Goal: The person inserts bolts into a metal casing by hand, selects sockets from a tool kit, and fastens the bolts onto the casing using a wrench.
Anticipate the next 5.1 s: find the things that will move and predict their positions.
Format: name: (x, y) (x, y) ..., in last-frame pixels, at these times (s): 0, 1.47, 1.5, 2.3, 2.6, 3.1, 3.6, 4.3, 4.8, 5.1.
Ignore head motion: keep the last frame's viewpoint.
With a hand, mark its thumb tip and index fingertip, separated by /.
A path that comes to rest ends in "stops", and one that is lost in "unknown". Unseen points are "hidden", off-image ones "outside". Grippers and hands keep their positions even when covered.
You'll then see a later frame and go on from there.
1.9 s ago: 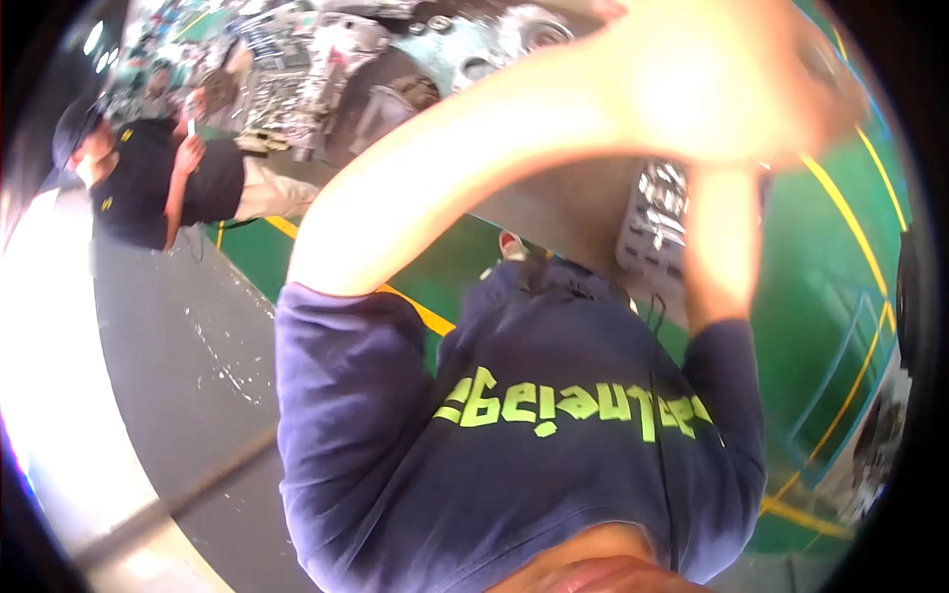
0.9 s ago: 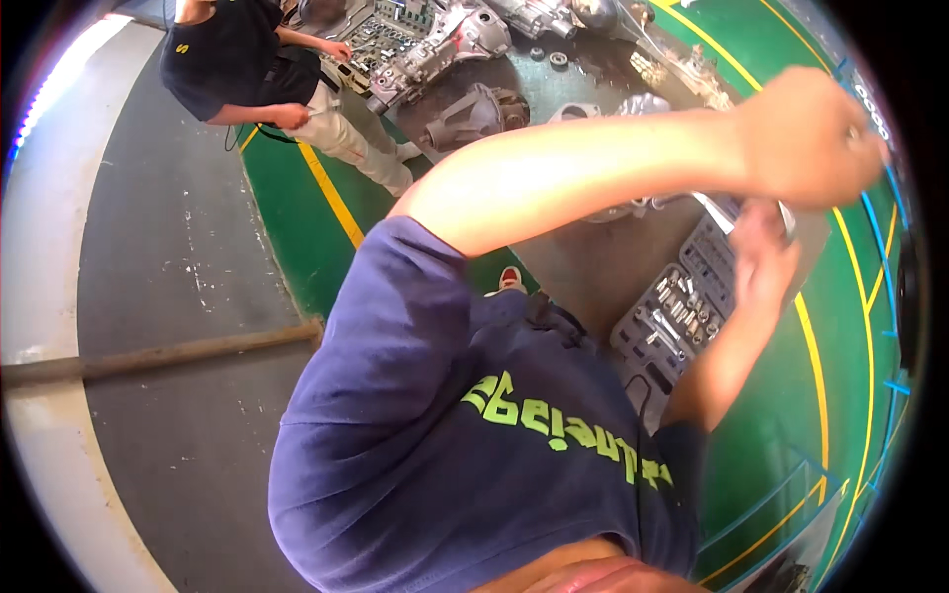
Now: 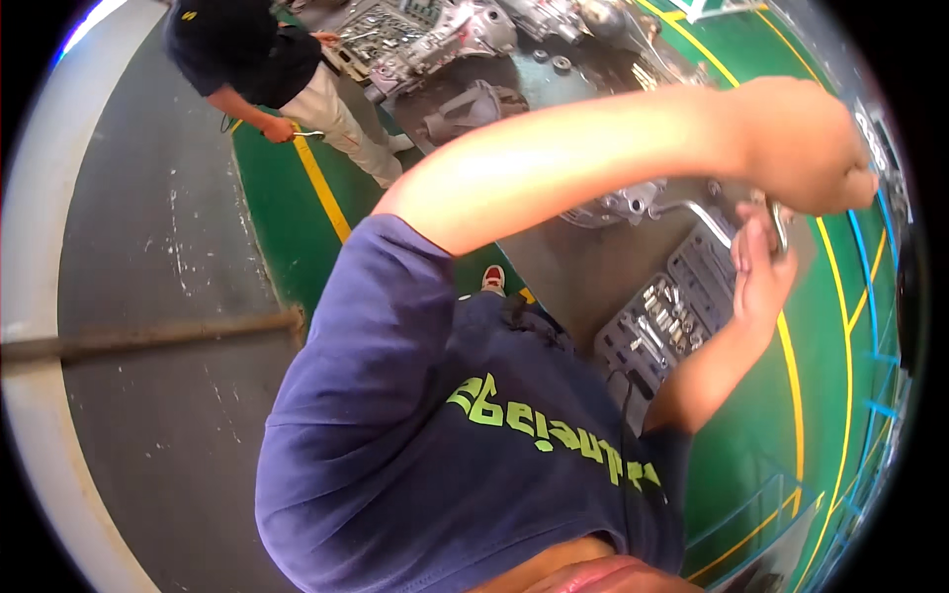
chrome crank-shaped speed wrench: (753, 245) (743, 255) (740, 255) (743, 266) (744, 270) hidden hidden (833, 257) (780, 253) (776, 217)
small chrome socket: (652, 212) hidden hidden hidden hidden hidden hidden hidden hidden (666, 178)
left hand: (845, 189)/(824, 175) (846, 228)/(827, 218) (846, 275)/(828, 265) (823, 318)/(811, 306) (827, 261)/(817, 248) (819, 307)/(798, 280) (862, 200)/(826, 197) (868, 246)/(839, 228) (847, 250)/(826, 223) (841, 382)/(824, 360)
right hand: (754, 220)/(749, 200) (716, 231)/(720, 230) (720, 228)/(725, 224) (708, 223)/(710, 213) (725, 242)/(727, 235) (762, 238)/(767, 230) (780, 204)/(785, 190) (795, 239)/(795, 232) (765, 253)/(771, 242) (748, 195)/(759, 187)

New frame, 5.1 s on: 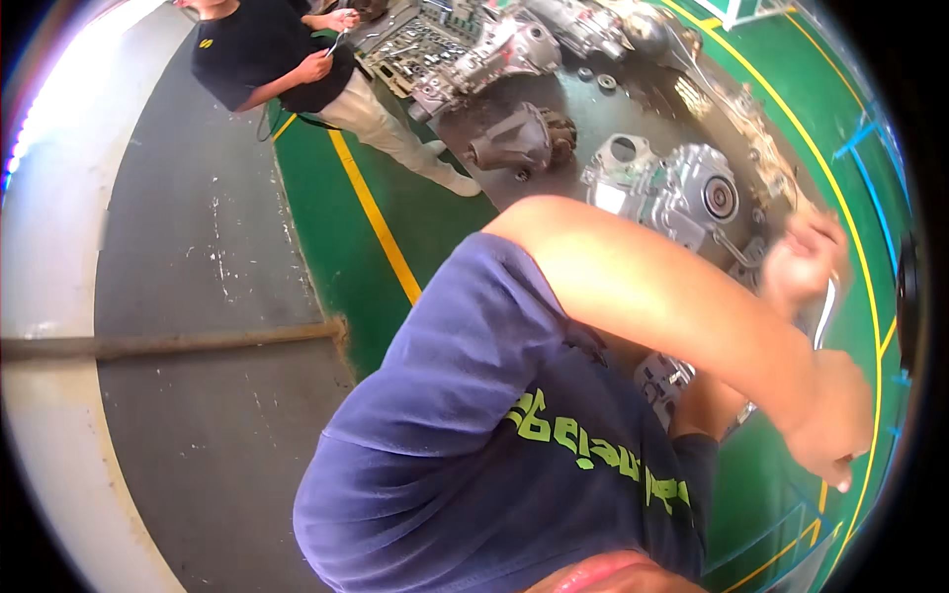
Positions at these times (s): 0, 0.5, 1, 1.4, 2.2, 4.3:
chrome crank-shaped speed wrench: (820, 282) (808, 220) (808, 237) (770, 202) hidden (775, 279)
left hand: (853, 460)/(843, 433) (885, 374)/(855, 372) (859, 399)/(835, 386) (873, 361)/(856, 349) (856, 377)/(844, 371) (783, 459)/(787, 426)
right hand: (795, 250)/(806, 243) (807, 197)/(804, 184) (797, 209)/(792, 198) (738, 188)/(731, 177) (774, 293)/(760, 288) (742, 237)/(737, 230)

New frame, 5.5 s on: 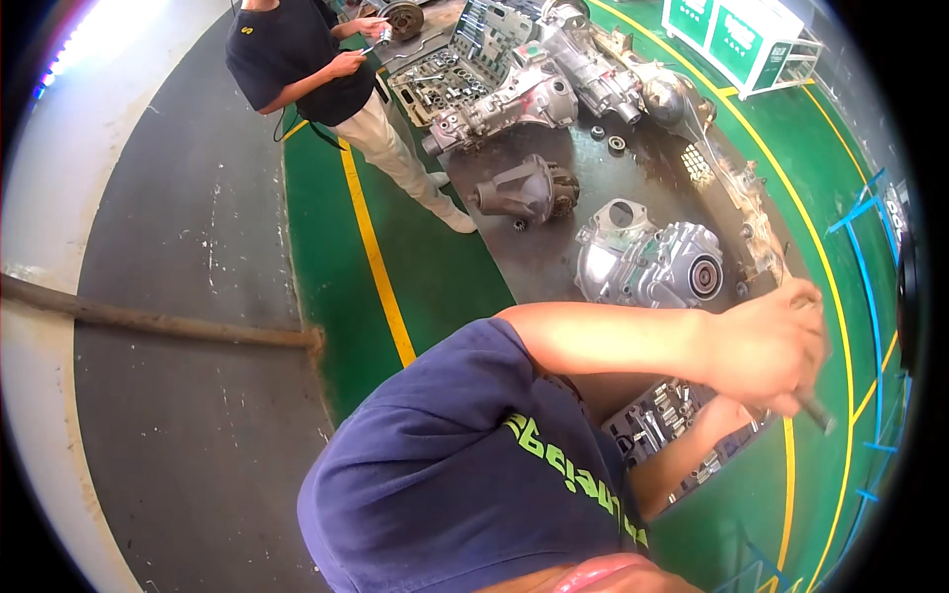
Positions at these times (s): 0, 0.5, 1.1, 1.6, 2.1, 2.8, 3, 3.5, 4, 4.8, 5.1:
chrome crank-shaped speed wrench: (798, 378) (727, 388) (777, 349) (785, 350) (807, 394) (646, 563) (637, 574) (645, 566) (648, 565) (664, 506) (634, 465)
small chrome socket: hidden (693, 307) (706, 314) (719, 321) (759, 343) (655, 498) (654, 508) (658, 492) (662, 468) hidden hidden
left hand: (781, 415)/(789, 394) (737, 482)/(745, 460) (882, 300)/(868, 303) (903, 266)/(865, 292) unknown
right hand: (754, 391)/(762, 383) (707, 358)/(698, 349) (739, 331)/(734, 323) (767, 330)/(760, 316) (815, 366)/(819, 349) (663, 564)/(665, 567) (653, 574)/(655, 578) (658, 568)/(660, 571) (660, 569)/(663, 569) (689, 508)/(693, 503) (671, 466)/(675, 459)

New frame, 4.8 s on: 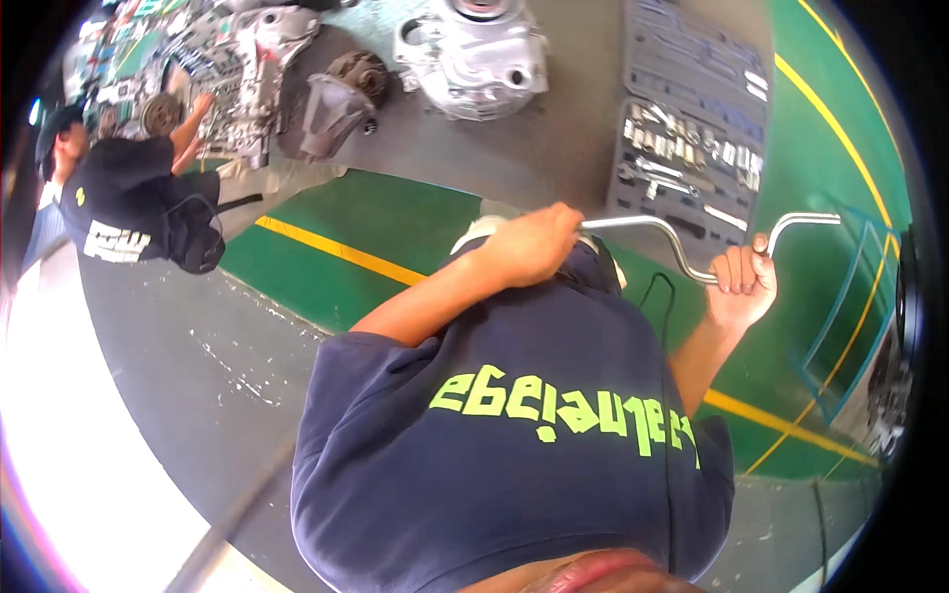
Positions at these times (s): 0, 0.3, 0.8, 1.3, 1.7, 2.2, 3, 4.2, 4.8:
chrome crank-shaped speed wrench: (727, 277) (663, 262) (781, 376) (760, 379) (698, 373) (678, 342) (670, 332) (706, 302) (710, 301)
left hand: (574, 239)/(577, 223) (510, 236)/(510, 221) (364, 191)/(364, 208) (218, 118)/(222, 113) (214, 119)/(220, 118) (234, 120)/(232, 129) (219, 133)/(222, 143) (234, 136)/(231, 143) (242, 134)/(239, 139)
right hand: (761, 258)/(761, 249) (700, 220)/(697, 208) (784, 410)/(779, 417) (744, 379)/(744, 377) (713, 347)/(719, 345) (694, 306)/(704, 304) (691, 303)/(701, 303) (714, 278)/(712, 273) (716, 276)/(716, 271)

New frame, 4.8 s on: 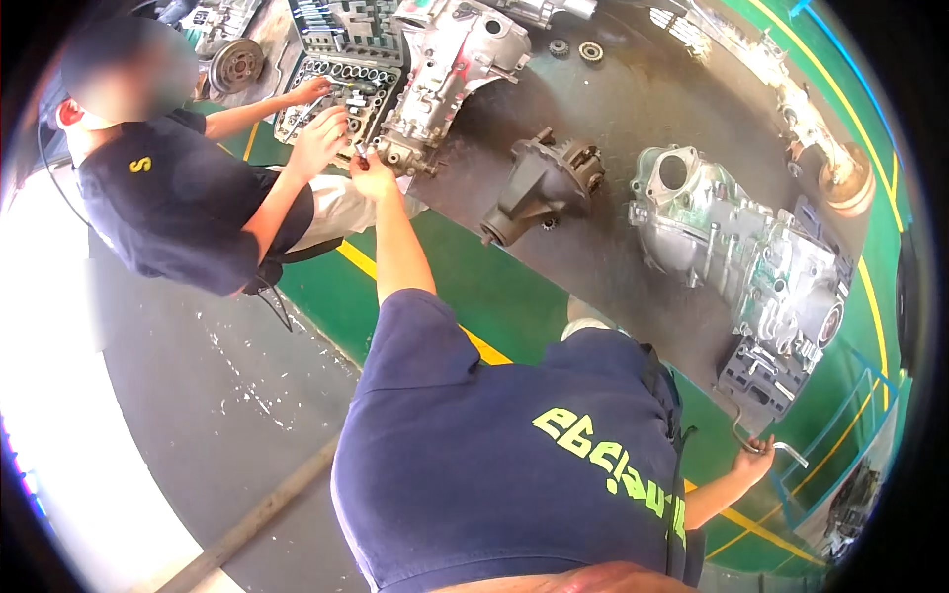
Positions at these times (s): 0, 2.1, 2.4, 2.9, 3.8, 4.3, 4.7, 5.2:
chrome crank-shaped speed wrench: (756, 448) (746, 362) stops
small chrome socket: (360, 153) (816, 311) hidden hidden hidden hidden hidden hidden
left hand: (370, 152)/(360, 154) (816, 309)/(829, 284) (810, 313)/(823, 282) (512, 253)/(499, 237) (488, 212)/(479, 207) stops
right hand: (772, 439)/(772, 434) (793, 334)/(799, 325) (846, 312)/(861, 289) (831, 262)/(833, 250) (840, 289)/(835, 272) (843, 297)/(839, 275) stops

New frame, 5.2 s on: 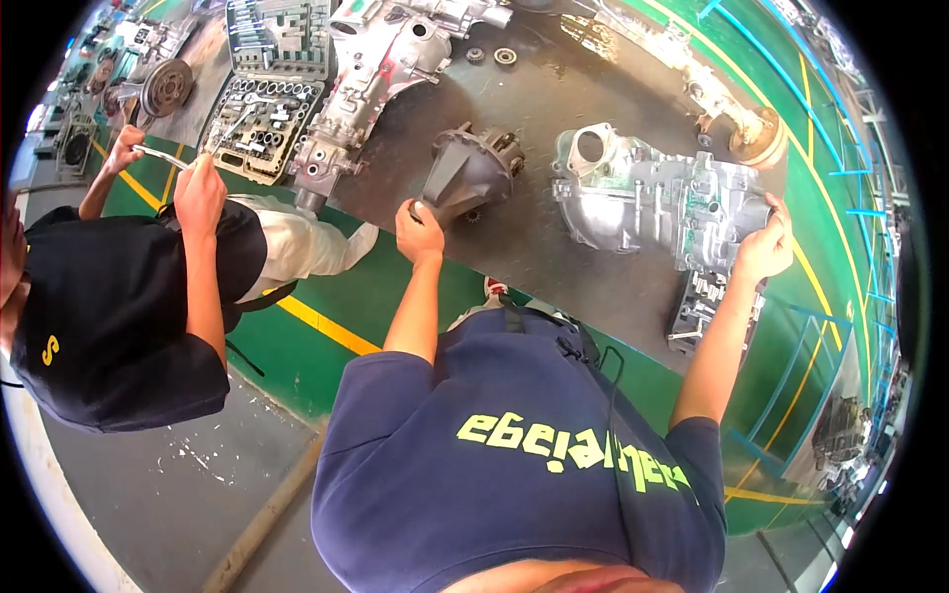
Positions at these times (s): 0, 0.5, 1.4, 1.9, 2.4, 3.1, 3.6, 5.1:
small dark metal nut: (473, 215) (473, 215) (473, 222) (475, 222) (474, 210) hidden hidden (471, 238)
left hand: (420, 204)/(410, 201) (463, 251)/(449, 239) (490, 250)/(485, 231) (476, 248)/(479, 231) (485, 240)/(480, 212) (485, 230)/(487, 225) (488, 237)/(485, 229) (478, 238)/(471, 231)

